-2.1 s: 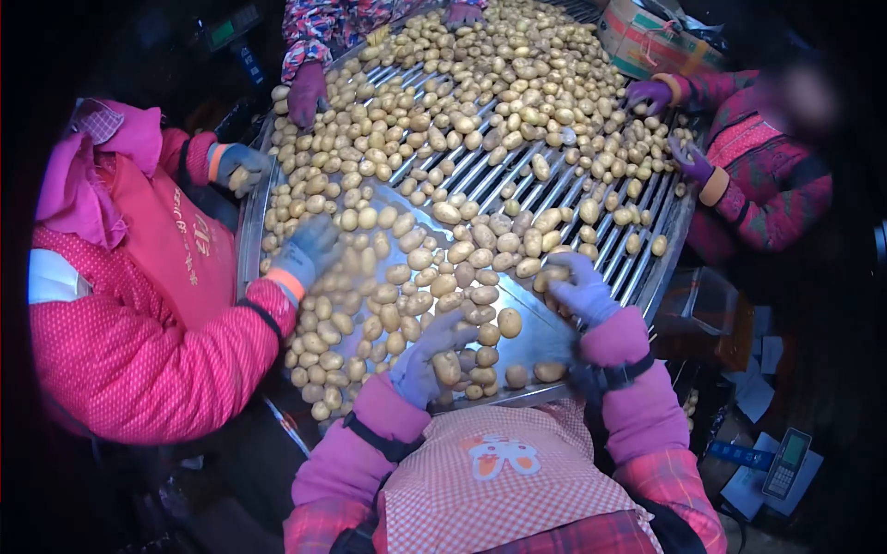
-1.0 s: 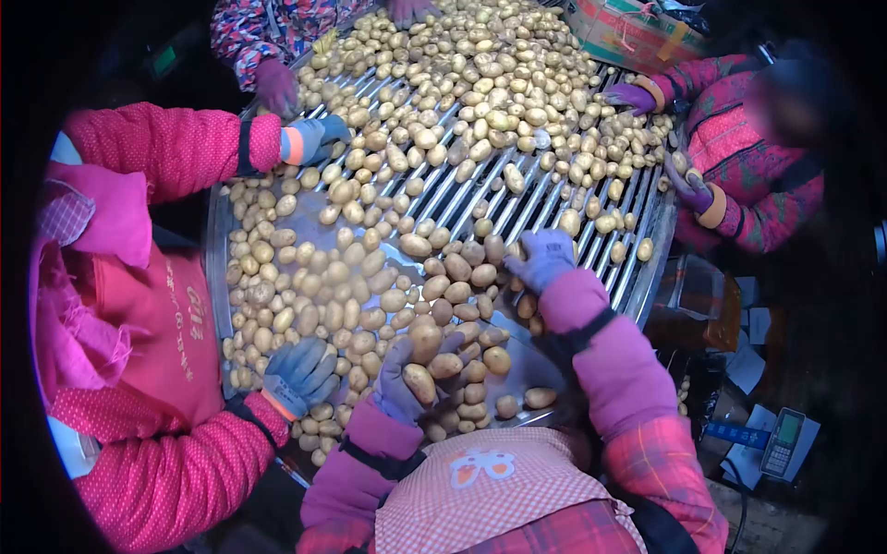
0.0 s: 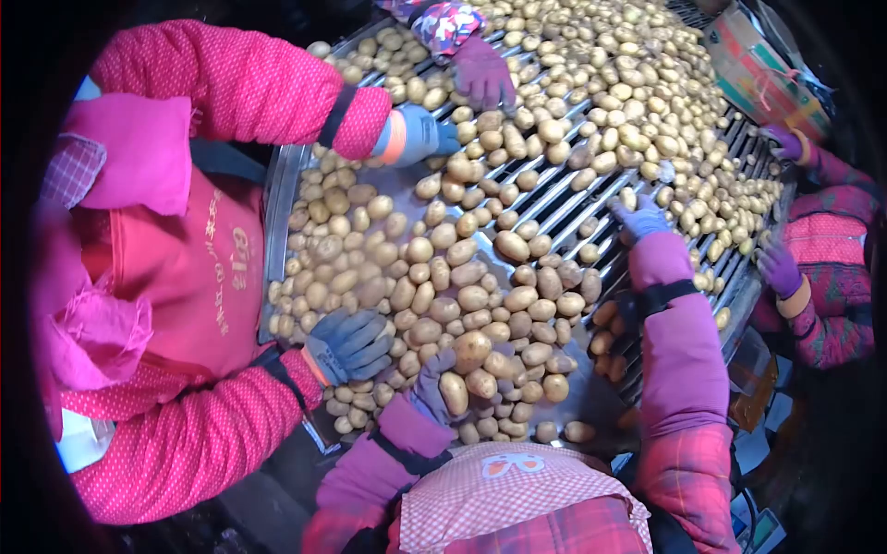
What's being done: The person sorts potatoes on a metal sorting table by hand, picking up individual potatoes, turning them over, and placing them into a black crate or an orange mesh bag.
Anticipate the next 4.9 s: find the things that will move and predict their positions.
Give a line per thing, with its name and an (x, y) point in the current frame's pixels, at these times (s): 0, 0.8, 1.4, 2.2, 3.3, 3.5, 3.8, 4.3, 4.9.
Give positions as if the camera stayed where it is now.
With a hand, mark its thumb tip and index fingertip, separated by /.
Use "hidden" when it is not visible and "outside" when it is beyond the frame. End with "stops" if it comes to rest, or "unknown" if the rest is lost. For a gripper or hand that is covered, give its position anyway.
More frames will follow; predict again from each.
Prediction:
handful of large potatoes: (473, 370) (505, 428) (595, 473) (700, 508) hidden hidden hidden hidden hidden
left hand: (449, 310)/(498, 306) (472, 405)/(503, 402) (593, 468)/(601, 451) (717, 496)/(707, 496) (419, 440)/(416, 414) (420, 441)/(415, 413) (428, 442)/(424, 414) (446, 384)/(452, 353) (436, 428)/(430, 401)
right hand: (609, 202)/(636, 199) (563, 438)/(538, 404) (626, 478)/(609, 451) (683, 520)/(681, 503) (488, 408)/(492, 373) (475, 363)/(480, 325) (513, 402)/(519, 368) (541, 426)/(550, 408) (540, 389)/(536, 371)

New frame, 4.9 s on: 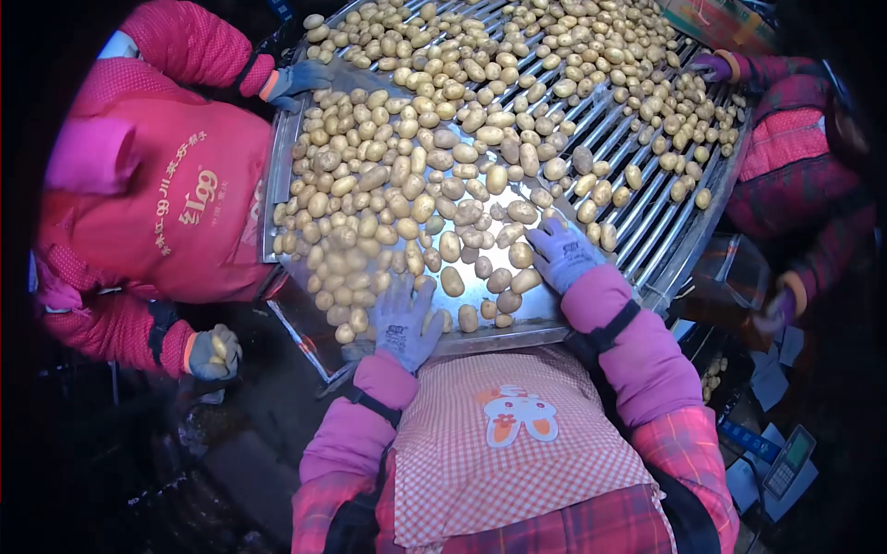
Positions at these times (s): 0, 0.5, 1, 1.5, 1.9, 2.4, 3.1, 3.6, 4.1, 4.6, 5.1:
pair of yellow potatoes: hidden hidden (601, 275) (682, 411) hidden hidden hidden hidden hidden hidden hidden
right hand: (540, 254)/(532, 235) (527, 264)/(505, 252) (606, 271)/(598, 245) (678, 406)/(694, 406) (689, 433)/(689, 426) (687, 319)/(699, 311) (649, 278)/(650, 272) (645, 273)/(651, 266) (646, 277)/(645, 272) (671, 303)/(686, 291) (661, 401)/(662, 400)

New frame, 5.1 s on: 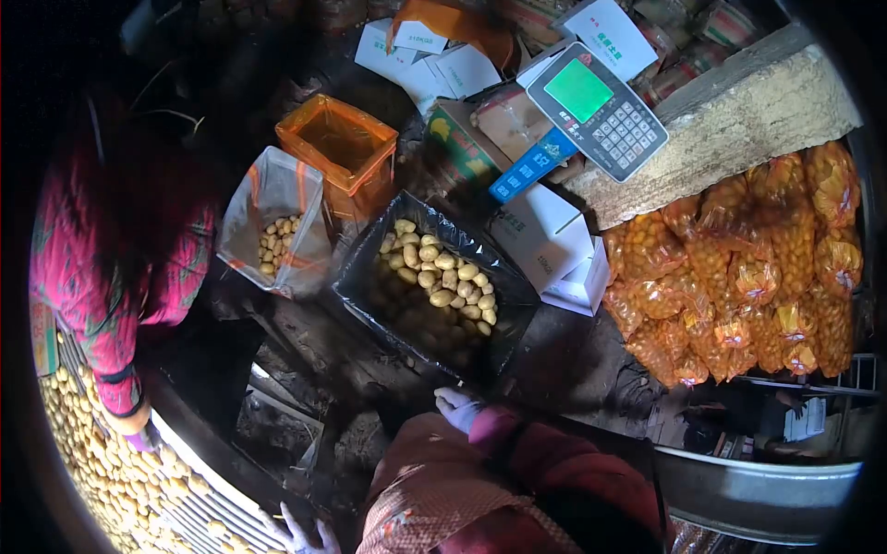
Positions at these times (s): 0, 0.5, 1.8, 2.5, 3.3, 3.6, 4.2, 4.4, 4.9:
left hand: (316, 525)/(280, 505) (312, 515)/(279, 496) (309, 493)/(281, 476) outside outside outside outside stops
right hand: (439, 397)/(439, 388) (441, 395)/(440, 388) (442, 324)/(447, 316) (290, 479)/(274, 471) outside (205, 523)/(194, 506) outside outside outside

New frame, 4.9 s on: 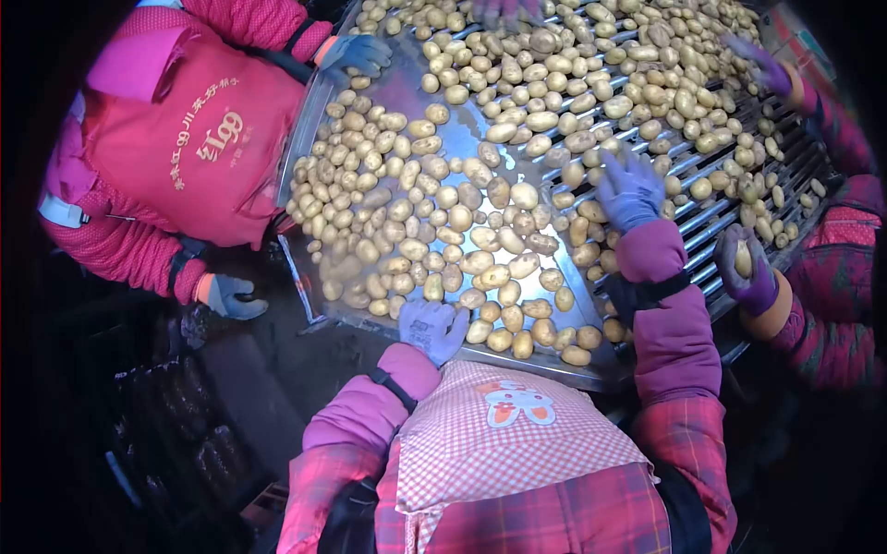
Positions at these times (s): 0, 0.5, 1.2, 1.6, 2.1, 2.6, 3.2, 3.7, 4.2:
large oval potato: (743, 259) (743, 259) (632, 349) (579, 390) (487, 539) hidden hidden hidden hidden
left hand: (465, 314)/(451, 321) (463, 323)/(448, 329) (492, 314)/(501, 302) (477, 351)/(502, 332) (475, 355)/(500, 338) (439, 340)/(446, 336) (448, 277)/(465, 246) (474, 179)/(478, 161) (358, 230)/(374, 221)
right hand: (598, 182)/(606, 153) (566, 261)/(572, 239) (641, 381)/(642, 342) (603, 422)/(597, 391) (487, 525)/(497, 529) (566, 503)/(566, 497) (567, 337)/(583, 327) (566, 337)/(584, 328) (541, 327)/(553, 305)

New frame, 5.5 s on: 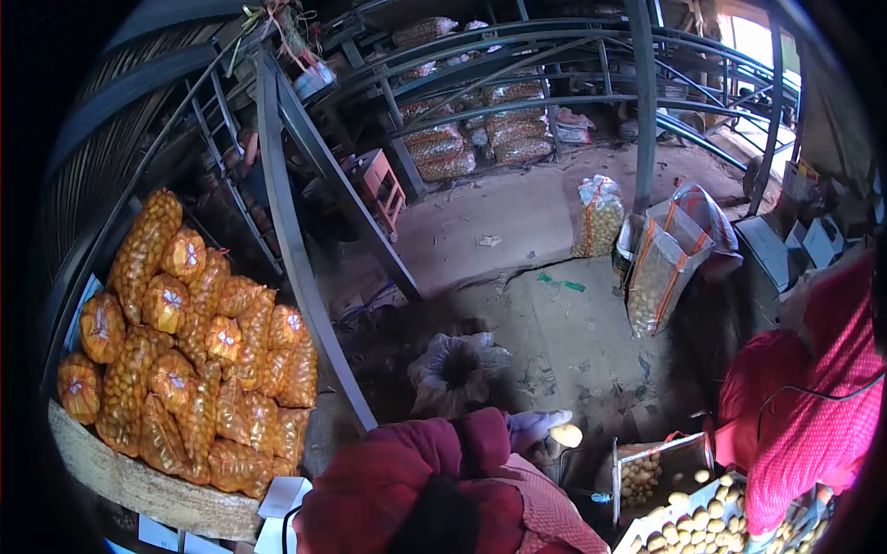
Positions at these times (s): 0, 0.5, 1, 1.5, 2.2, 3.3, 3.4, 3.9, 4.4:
oblong yellow potato: (565, 435) (581, 442) (630, 498) outside outside outside outside outside outside
left hand: (565, 411)/(560, 443) (589, 424)/(581, 454) (644, 489)/(624, 509) (633, 551)/outside outside outside outside outside outside
right hand: outside/(684, 551) outside outside outside outside outside outside outside outside

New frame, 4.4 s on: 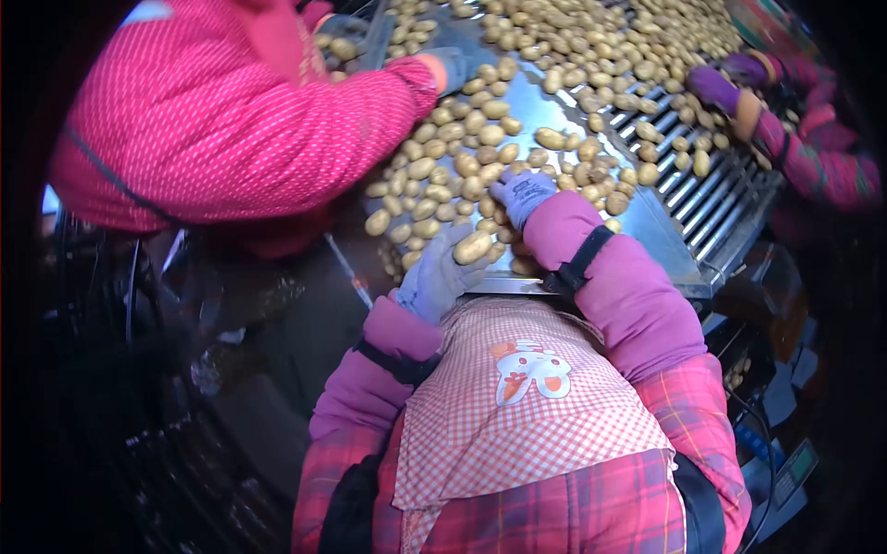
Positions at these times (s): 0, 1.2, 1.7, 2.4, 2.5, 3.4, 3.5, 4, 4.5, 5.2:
handful of small potatoes: hidden (652, 349) (702, 432) (757, 347) (793, 322) hidden hidden hidden hidden hidden
left hand: (445, 232)/(470, 225) (587, 277)/(600, 246) (596, 282)/(610, 255) (584, 277)/(598, 257) (581, 270)/(594, 247) (638, 243)/(644, 207) (605, 228)/(609, 188) (492, 277)/(491, 249) (463, 265)/(454, 237) (497, 256)/(488, 219)
right hand: (508, 202)/(500, 192) (684, 347)/(650, 331) (718, 438)/(716, 423) (746, 348)/(752, 348) (771, 341)/(771, 332) (713, 252)/(720, 244) (713, 251)/(720, 244) (657, 252)/(663, 246) (573, 238)/(578, 217) (692, 205)/(698, 198)

